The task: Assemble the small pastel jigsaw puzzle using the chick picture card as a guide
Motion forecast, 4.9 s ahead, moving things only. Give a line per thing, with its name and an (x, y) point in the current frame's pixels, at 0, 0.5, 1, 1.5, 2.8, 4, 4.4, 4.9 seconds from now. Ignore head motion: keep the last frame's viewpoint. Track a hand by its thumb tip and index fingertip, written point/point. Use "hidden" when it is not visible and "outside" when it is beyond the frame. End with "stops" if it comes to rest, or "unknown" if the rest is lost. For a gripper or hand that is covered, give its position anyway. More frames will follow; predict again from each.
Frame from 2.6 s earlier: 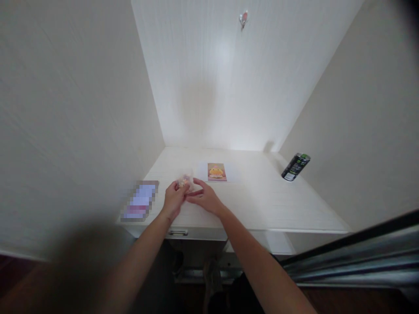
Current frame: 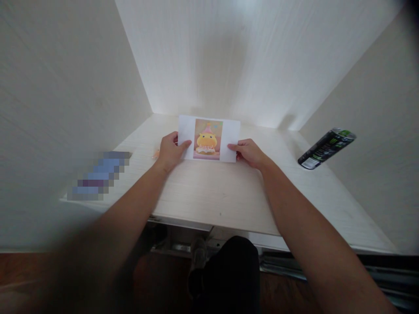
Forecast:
chick picture card: (208, 140) (207, 136) (215, 131) (220, 134) (215, 125) (213, 138) (213, 149) (212, 149)
small clear plastic bag: (157, 154) (157, 154) (157, 154) (157, 154) (157, 154) (157, 154) (157, 154) (167, 146)
bunch of pastel jigsaw pieces: (156, 154) (156, 154) (156, 154) (156, 154) (156, 154) (156, 154) (156, 154) (166, 148)
left hand: (191, 142)/(187, 138) (190, 139)/(184, 134) (217, 158)/(218, 141) (200, 141)/(190, 131) (221, 162)/(222, 143) (190, 146)/(181, 131) (189, 148)/(175, 125) (173, 151)/(160, 141)
right hand: (228, 146)/(230, 152) (228, 143)/(230, 147) (209, 141)/(210, 138) (232, 134)/(225, 133) (224, 133)/(221, 132) (235, 137)/(234, 140) (233, 146)/(236, 143) (239, 141)/(242, 136)

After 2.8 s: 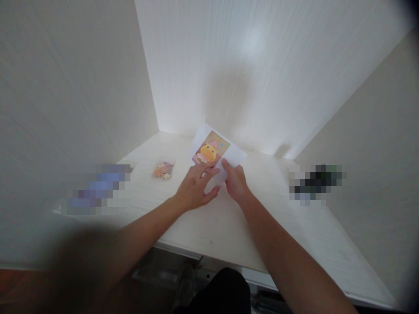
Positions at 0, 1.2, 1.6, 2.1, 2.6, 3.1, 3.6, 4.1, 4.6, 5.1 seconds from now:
chick picture card: (213, 154) (211, 163) (211, 173) stops
small clear plastic bag: (164, 170) (164, 170) (164, 170) (168, 167) (188, 167) (189, 165) (178, 177) (179, 184) (189, 183) (189, 175)
bunch of pastel jigsaw pieces: (163, 171) (163, 171) (163, 171) (167, 167) (184, 167) (186, 163) (177, 177) (180, 189) (189, 197) (190, 195)
left hand: (217, 187)/(219, 169) (189, 167)/(183, 152) (189, 169)/(178, 147) (173, 170)/(162, 159) (187, 174)/(187, 160) (185, 167)/(181, 150) (172, 160)/(178, 157) (186, 164)/(186, 165) (200, 167)/(201, 166) (191, 154)/(197, 158)
right hand: (222, 159)/(220, 157) (232, 163)/(232, 165) (230, 170)/(234, 166) (237, 165)/(240, 161) (209, 167)/(206, 166) (206, 168)/(206, 170) (194, 180)/(193, 182) (229, 162)/(227, 168) (229, 164)/(227, 170) (218, 167)/(216, 171)

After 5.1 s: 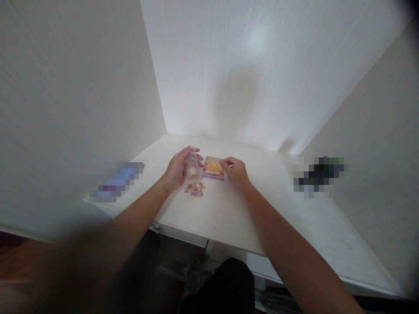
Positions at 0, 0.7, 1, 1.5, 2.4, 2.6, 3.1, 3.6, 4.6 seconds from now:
small clear plastic bag: (192, 167) (199, 167) (200, 165) (199, 167) (173, 163) (168, 163) stops
left hand: (194, 149)/(200, 153) (196, 145)/(210, 154) (196, 145)/(206, 151) (196, 148)/(204, 155) unknown
right hand: (221, 162)/(219, 166) (204, 174)/(203, 176) (206, 173)/(206, 177) (206, 174)/(209, 179) (212, 187)/(213, 182) (214, 196)/(212, 189) (216, 191)/(213, 191) (217, 182)/(217, 187) (215, 197)/(213, 196)

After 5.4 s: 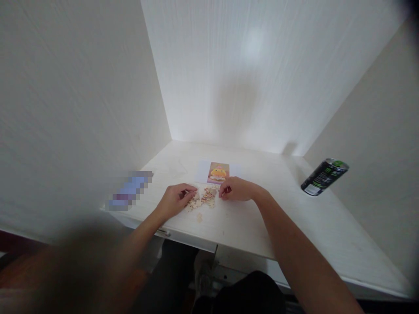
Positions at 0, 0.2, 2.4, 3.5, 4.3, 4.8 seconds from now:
bunch of pastel jigsaw pieces: (203, 198) (203, 199) (205, 201) (213, 198) (215, 197) (218, 198)
right hand: (226, 197)/(222, 200) (226, 196)/(223, 198) (225, 197)/(228, 193) (218, 200)/(216, 196) (233, 194)/(234, 191) (233, 193)/(234, 190)

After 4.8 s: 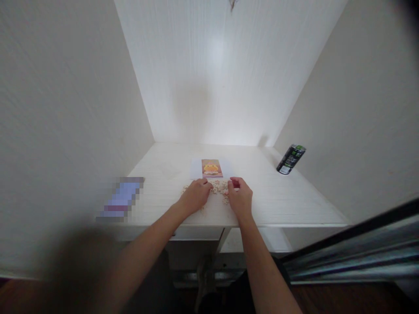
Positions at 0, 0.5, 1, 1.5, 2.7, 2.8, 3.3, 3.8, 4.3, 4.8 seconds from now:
bunch of pastel jigsaw pieces: (215, 190) (213, 190) (214, 192) (213, 193) (207, 191) stops
left hand: (209, 190)/(213, 191) (212, 198)/(214, 199) (212, 191)/(212, 193) (214, 187)/(215, 191) (203, 210)/(206, 207) (202, 208)/(206, 206) (197, 203)/(201, 202) (197, 205)/(200, 199) (199, 209)/(199, 211) (198, 208)/(200, 208)
right hand: (231, 181)/(230, 179) (216, 191)/(214, 188) (223, 187)/(219, 186) (224, 192)/(222, 189) (229, 189)/(226, 189) (229, 189)/(228, 187) (223, 196)/(219, 194) (219, 197)/(220, 193) (224, 201)/(223, 201) (225, 196)/(224, 194)

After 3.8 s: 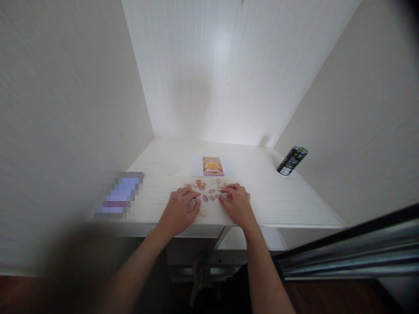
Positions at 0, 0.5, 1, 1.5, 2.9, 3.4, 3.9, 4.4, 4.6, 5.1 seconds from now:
left hand: (198, 203)/(201, 198) (200, 207)/(200, 209) (200, 207)/(201, 206) (197, 203)/(198, 203) (195, 210)/(195, 210) (185, 200)/(188, 196) (179, 200)/(182, 191) (181, 202)/(188, 192) (184, 208)/(187, 201) (177, 204)/(184, 195)
right hand: (221, 197)/(221, 192) (225, 201)/(223, 200) (226, 195)/(225, 193) (232, 198)/(227, 196) (238, 199)/(237, 195) (234, 200)/(234, 194) stops

